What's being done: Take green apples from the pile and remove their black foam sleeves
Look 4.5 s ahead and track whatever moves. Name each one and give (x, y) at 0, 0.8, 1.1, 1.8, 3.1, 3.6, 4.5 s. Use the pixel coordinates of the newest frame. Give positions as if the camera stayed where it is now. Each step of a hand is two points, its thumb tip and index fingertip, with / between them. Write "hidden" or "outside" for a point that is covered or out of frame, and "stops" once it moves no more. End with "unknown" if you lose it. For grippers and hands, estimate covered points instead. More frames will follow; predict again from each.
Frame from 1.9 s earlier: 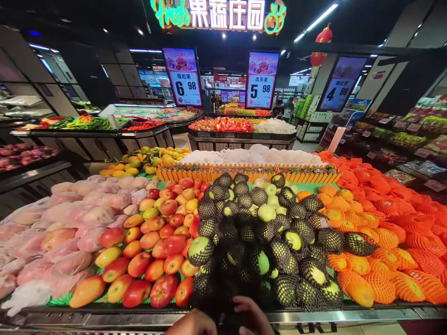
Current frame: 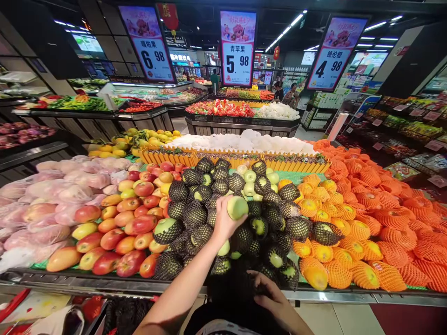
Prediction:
green apple: (237, 207) (173, 249) (170, 258) (184, 262) (271, 277) (274, 266) (218, 263)
black foam net sleeve: (239, 282) (178, 269) (181, 274) (187, 268) (266, 266) (270, 262) (220, 260)
left hand: (245, 216)/(233, 198) (165, 267)/(190, 240) (165, 278)/(192, 249) (181, 263)/(195, 246) (256, 254)/(254, 261) (261, 282)/(259, 267) (221, 291)/(225, 239)
right hand: (254, 297)/(255, 292) (183, 251)/(185, 254) (182, 254)/(188, 260) (194, 272)/(200, 253) unknown

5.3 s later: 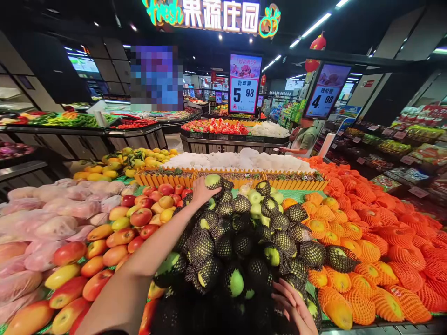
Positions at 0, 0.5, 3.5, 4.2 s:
left hand: (220, 188)/(207, 178) (224, 191)/(207, 185) outside outside/(279, 331)
right hand: (288, 297)/(280, 281) (313, 307)/(304, 295) (204, 317)/(203, 314) outside

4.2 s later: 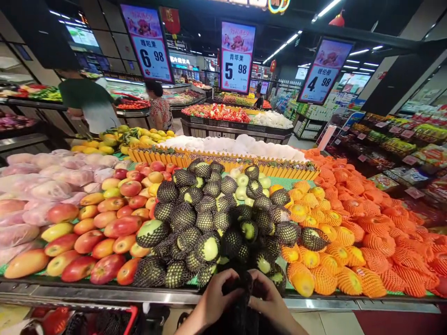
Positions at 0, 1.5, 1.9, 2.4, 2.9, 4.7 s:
black foam net sleeve: (241, 293) (283, 252) (277, 253) (280, 264) (279, 262) (276, 260)
green apple in black sleeve: hidden hidden hidden (219, 191) (251, 197) (260, 216)
left hand: (245, 290)/(239, 287) (232, 179)/(235, 165) (235, 193)/(232, 191) (233, 209)/(233, 204) (251, 204)/(249, 185) (263, 232)/(264, 205)
right hand: (246, 303)/(246, 288) (289, 243)/(289, 241) (284, 242)/(284, 239) (289, 257)/(288, 251) (284, 246)/(281, 238) (286, 239)/(275, 230)

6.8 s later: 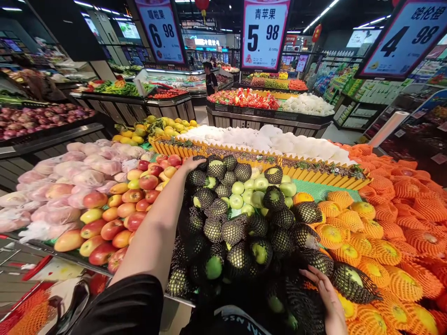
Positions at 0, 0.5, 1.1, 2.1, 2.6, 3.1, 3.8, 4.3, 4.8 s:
black foam net sleeve: (304, 302) (303, 292) (304, 285) outside outside outside outside outside (116, 333)
green apple: hidden hidden hidden (250, 250) (221, 291) outside outside outside outside
right hand: (318, 280)/(309, 268) (316, 275)/(308, 264) (303, 274)/(307, 265) (307, 319)/(300, 279) outside/(257, 318) outside (127, 327)/(151, 326) (132, 304)/(146, 301) unknown

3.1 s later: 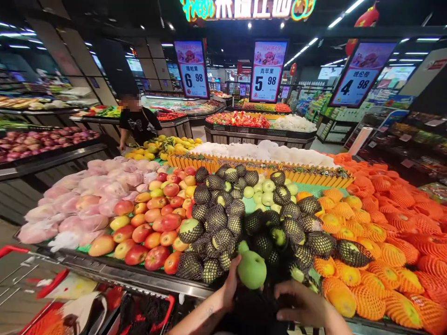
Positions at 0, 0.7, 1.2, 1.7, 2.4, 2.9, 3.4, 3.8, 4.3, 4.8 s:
black foam net sleeve: (262, 307) (193, 298) (186, 287) (207, 275) (290, 280) (288, 270) (249, 190) (255, 199) (255, 203) (255, 203)
green apple: (251, 270) (193, 283) (182, 292) (207, 283) (274, 270) (288, 270) (249, 190) (255, 199) (255, 203) (255, 203)
left hand: (239, 251)/(262, 264) (195, 275)/(219, 284) (171, 294)/(209, 276) (196, 299)/(219, 266) (260, 263)/(261, 255) (292, 291)/(281, 248) (254, 198)/(240, 186) (260, 199)/(249, 196) (248, 205)/(244, 202) (250, 207)/(246, 205)
right hand: (278, 315)/(274, 298) (204, 273)/(214, 279) (201, 262)/(204, 267) unknown

